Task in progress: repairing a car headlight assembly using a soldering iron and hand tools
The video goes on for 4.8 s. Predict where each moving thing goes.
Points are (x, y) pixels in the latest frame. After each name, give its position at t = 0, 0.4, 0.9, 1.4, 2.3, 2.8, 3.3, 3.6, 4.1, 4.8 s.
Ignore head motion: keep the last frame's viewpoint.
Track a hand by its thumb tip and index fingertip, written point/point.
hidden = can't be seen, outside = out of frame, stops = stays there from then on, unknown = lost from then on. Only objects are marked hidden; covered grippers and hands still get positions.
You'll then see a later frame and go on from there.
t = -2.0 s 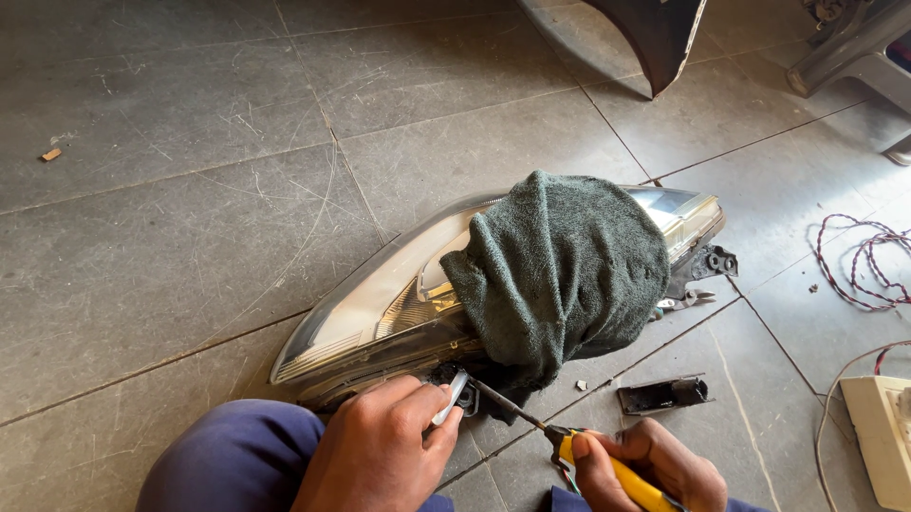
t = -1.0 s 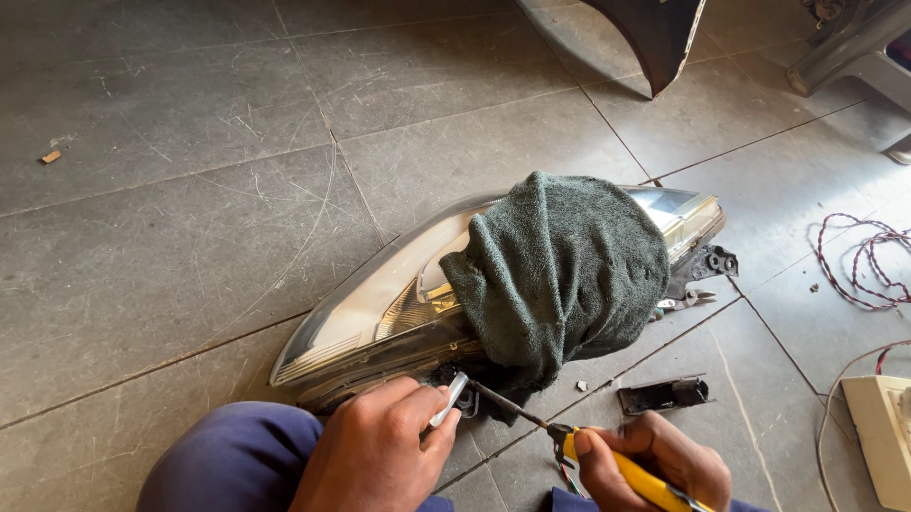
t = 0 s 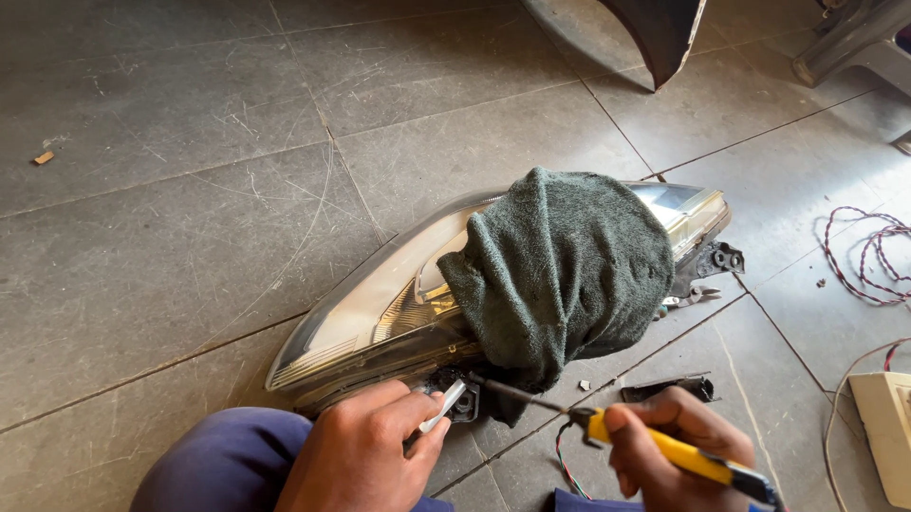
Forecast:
yellow soldering iron: (635, 437) (626, 423) (628, 402) (637, 411) (617, 445) (589, 482) (589, 480) (604, 465) (607, 460) (599, 474)
translucent white glue stick: (443, 404) (444, 405) (438, 405) (422, 387) (416, 403) (416, 404) (415, 406) (412, 408) (399, 387) (392, 378)
left hand: (443, 426)/(441, 400) (445, 426)/(442, 398) (440, 420)/(435, 390) (426, 404)/(414, 368) (423, 410)/(410, 390) (421, 411)/(406, 402) (416, 416)/(406, 408) (414, 419)/(406, 407) (398, 405)/(393, 398) (393, 388)/(388, 384)
right hand: (613, 407)/(622, 423) (603, 401)/(605, 413) (605, 386)/(607, 393) (613, 389)/(618, 402) (606, 401)/(616, 442) (581, 434)/(594, 478) (574, 438)/(595, 477) (589, 434)/(604, 454) (596, 417)/(602, 452) (584, 429)/(600, 470)

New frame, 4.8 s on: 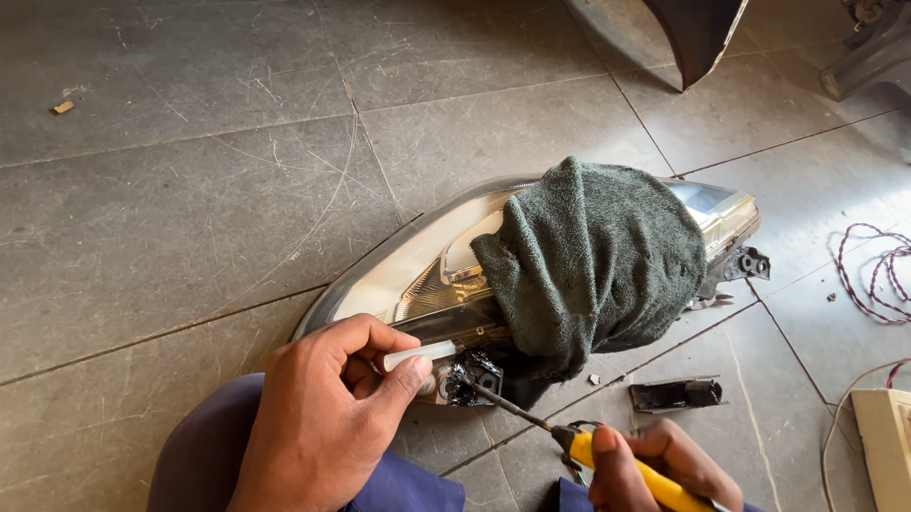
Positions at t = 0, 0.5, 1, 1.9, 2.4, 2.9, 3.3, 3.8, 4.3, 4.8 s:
yellow soldering iron: (615, 465) (584, 492) (610, 472) (620, 456) (615, 418) (598, 437) (616, 447) (595, 430) (612, 438) (600, 463)
translucent white glue stick: (420, 356) (419, 357) (417, 356) (415, 356) (412, 357) (404, 366) (409, 358) stops
left hand: (421, 364)/(414, 361) (422, 363)/(414, 361) (420, 365)/(413, 360) (416, 365)/(409, 359) (414, 366)/(404, 363) (407, 374)/(395, 360) (413, 368)/(400, 359) (416, 364)/(403, 357) (408, 370)/(396, 355) (418, 369)/(401, 365)
right hand: (603, 420)/(616, 461) (595, 452)/(609, 494) (599, 428)/(613, 462) (607, 416)/(621, 448) (576, 403)/(595, 403) (564, 427)/(585, 426) (603, 419)/(622, 433) (564, 414)/(585, 422) (594, 417)/(612, 426) (585, 431)/(606, 447)

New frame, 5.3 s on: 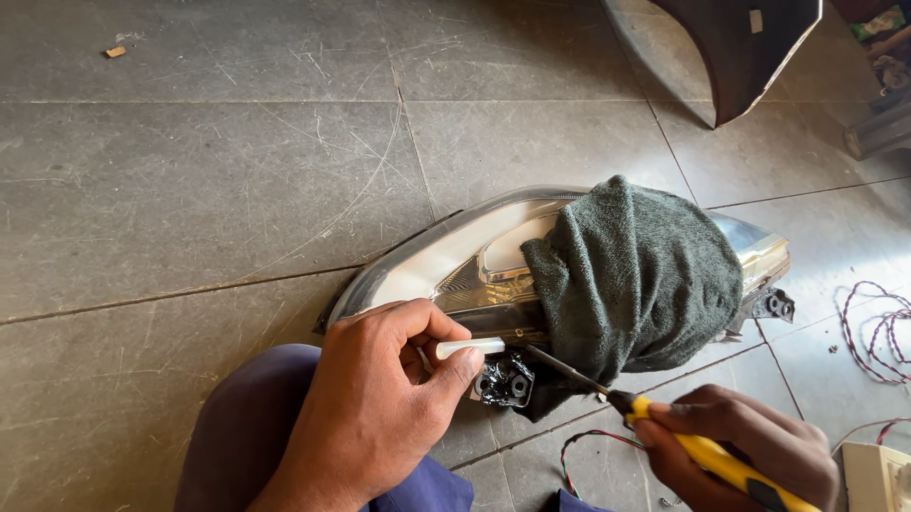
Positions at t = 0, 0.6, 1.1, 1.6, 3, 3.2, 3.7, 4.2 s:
yellow soldering iron: (675, 430) (658, 450) (647, 456) (646, 445) (666, 430) (660, 420) (639, 448) (640, 475)
right hand: (640, 431)/(657, 414) (630, 434)/(648, 428) (621, 443)/(637, 428) (620, 432)/(633, 425) (623, 425)/(643, 403) (629, 416)/(649, 398) (616, 428)/(640, 436) (625, 451)/(643, 448)

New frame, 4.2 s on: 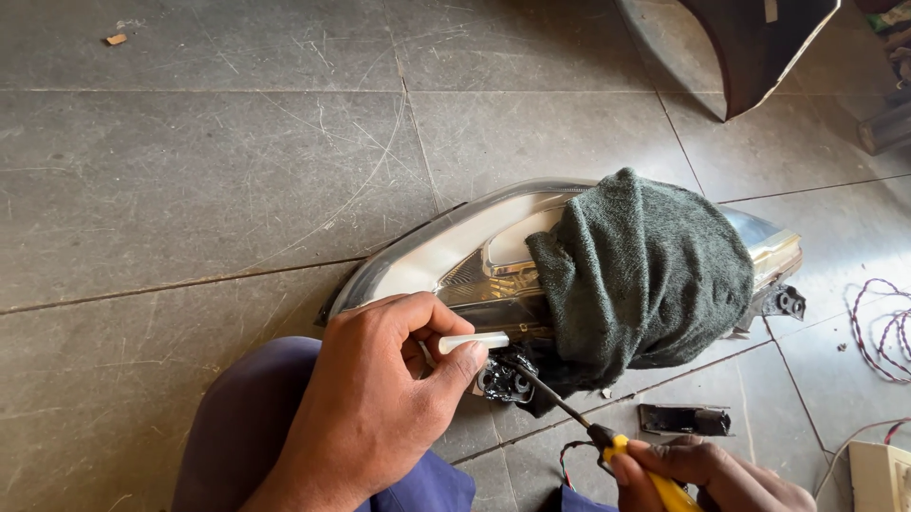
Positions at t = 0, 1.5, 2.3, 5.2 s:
yellow soldering iron: (641, 471) (658, 433) (662, 475) outside
right hand: (626, 447)/(644, 443) (638, 404)/(651, 422) (645, 443)/(650, 451) (590, 490)/outside

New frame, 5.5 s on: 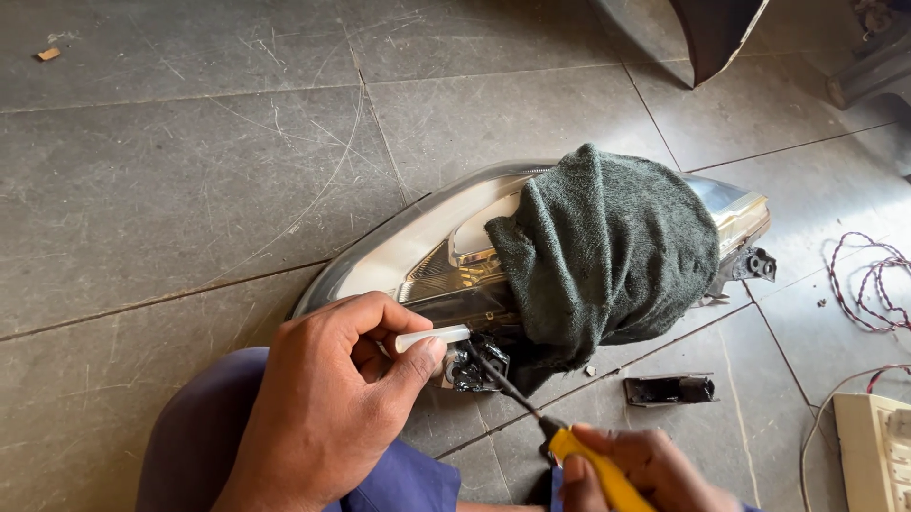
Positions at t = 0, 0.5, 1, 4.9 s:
yellow soldering iron: (588, 459) (617, 444) (617, 429) outside
translucent white glue stick: (433, 338) (433, 336) (429, 338) (375, 334)
left hand: (435, 348)/(424, 340) (438, 346)/(422, 339) (435, 346)/(419, 341) (363, 341)/(358, 321)
right hand: (584, 437)/(596, 434) (600, 435)/(613, 422) (590, 423)/(590, 411) outside

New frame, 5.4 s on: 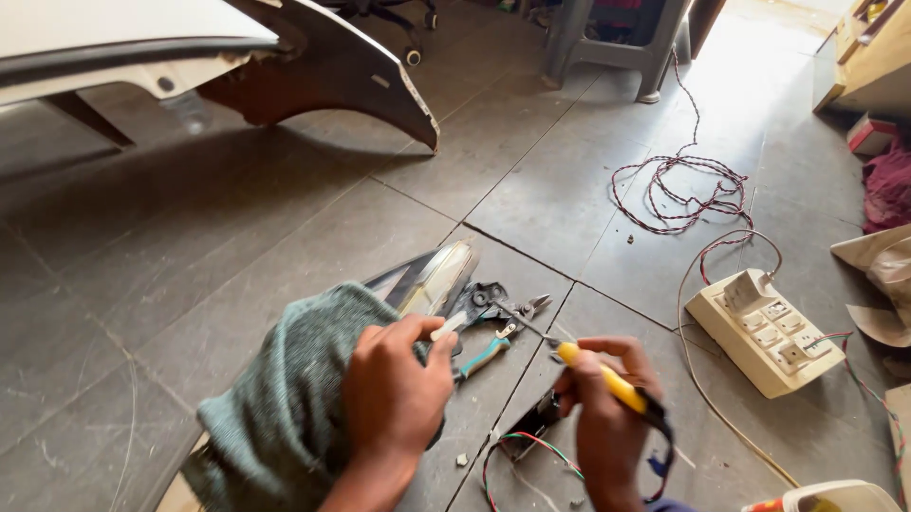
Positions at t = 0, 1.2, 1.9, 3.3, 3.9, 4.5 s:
yellow soldering iron: (599, 374) (568, 369) (550, 377) (564, 379) stops
translucent white glue stick: (448, 327) (475, 298) (492, 287) stops
left hand: (447, 340)/(435, 328) (474, 308)/(467, 295) (490, 301)/(479, 291) (491, 304)/(480, 296) stops
right hand: (590, 355)/(583, 351) (554, 351)/(555, 351) (540, 362)/(547, 356) (554, 366)/(558, 362) stops

